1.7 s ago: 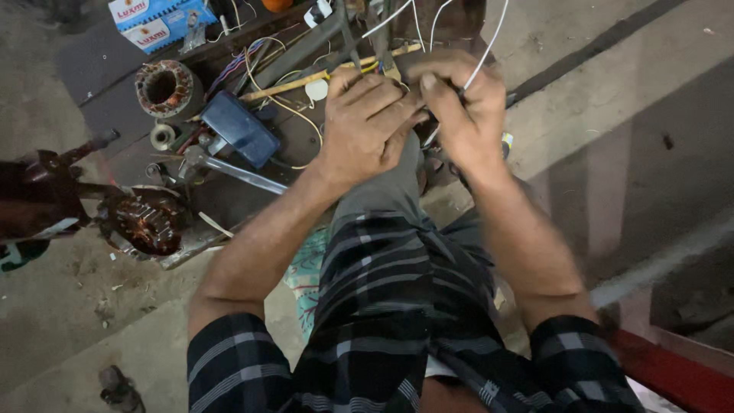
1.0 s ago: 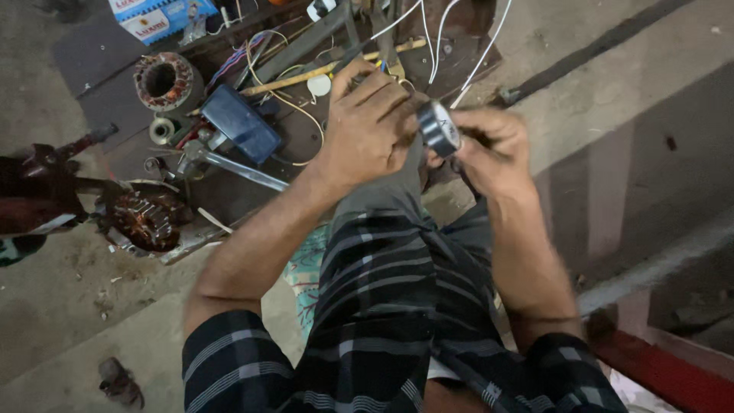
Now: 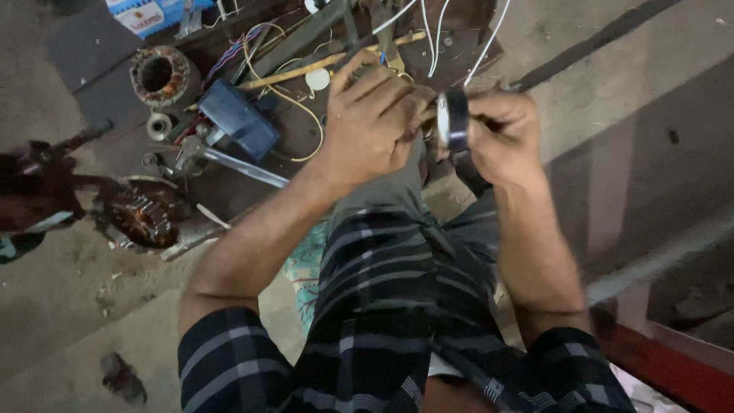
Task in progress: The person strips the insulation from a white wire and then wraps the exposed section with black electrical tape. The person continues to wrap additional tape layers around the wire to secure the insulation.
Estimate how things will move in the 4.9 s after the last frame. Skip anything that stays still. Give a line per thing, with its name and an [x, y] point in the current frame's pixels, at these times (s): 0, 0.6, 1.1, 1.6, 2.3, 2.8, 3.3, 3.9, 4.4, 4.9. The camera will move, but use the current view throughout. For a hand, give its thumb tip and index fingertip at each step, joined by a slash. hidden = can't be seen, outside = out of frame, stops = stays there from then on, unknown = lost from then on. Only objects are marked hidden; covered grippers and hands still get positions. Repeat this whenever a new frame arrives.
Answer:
black electrical tape roll: [453, 120] [444, 120] [453, 127] [440, 116] [431, 108] [445, 122] [443, 114] [452, 106] [469, 114] [419, 63]
white wire spliced to a cable with coloured leads: [464, 87] [457, 92] [454, 91] [463, 89] [450, 98] [440, 98] [446, 90] [457, 91] [447, 93] [442, 106]
left hand: [414, 121]/[420, 98] [428, 119]/[423, 104] [418, 114]/[422, 93] [428, 122]/[423, 102] [419, 128]/[419, 118] [423, 126]/[416, 113] [422, 118]/[423, 98] [440, 110]/[439, 116] [432, 107]/[425, 86] [434, 114]/[419, 109]
right hand: [460, 125]/[454, 103] [454, 96]/[431, 84] [474, 97]/[459, 112] [440, 76]/[425, 72] [456, 120]/[445, 113] [452, 103]/[430, 91] [489, 110]/[463, 100] [469, 96]/[444, 80] [490, 91]/[459, 96] [444, 81]/[441, 78]

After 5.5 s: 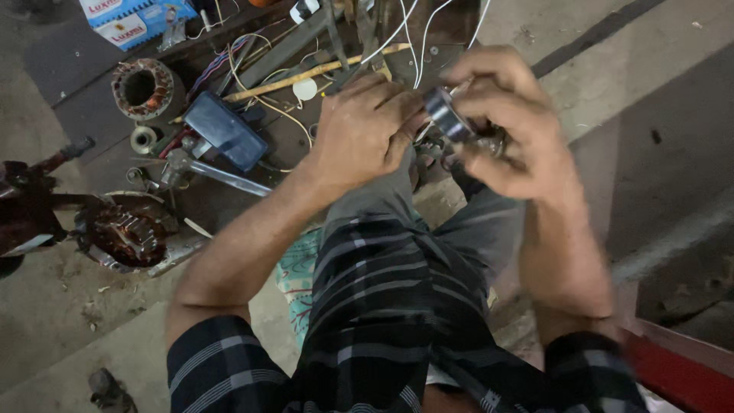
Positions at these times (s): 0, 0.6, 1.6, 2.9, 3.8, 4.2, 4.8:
black electrical tape roll: [448, 116] [412, 75] [440, 138] [421, 88] [419, 117] [438, 60] [439, 121]
white wire spliced to a cable with coloured leads: [434, 115] [427, 104] [433, 103] [445, 99] [440, 99] [429, 91] [422, 96]
left hand: [422, 121]/[415, 101] [423, 118]/[412, 98] [431, 123]/[442, 116] [402, 103]/[427, 110] [408, 109]/[433, 116] [399, 79]/[427, 64] [428, 114]/[433, 102]
right hand: [445, 144]/[447, 102] [412, 80]/[435, 59] [456, 101]/[446, 93] [435, 113]/[451, 91] [447, 105]/[438, 94] [428, 96]/[452, 87] [449, 98]/[439, 86]

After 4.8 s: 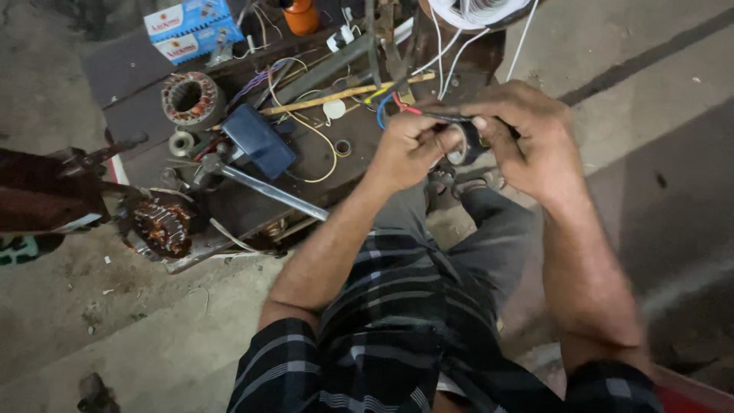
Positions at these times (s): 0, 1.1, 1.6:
black electrical tape roll: [462, 142] [448, 132] [445, 89]
left hand: [453, 135]/[458, 125] [440, 123]/[446, 108] [429, 105]/[435, 57]
right hand: [479, 118]/[472, 107] [461, 113]/[455, 101] [453, 112]/[467, 108]

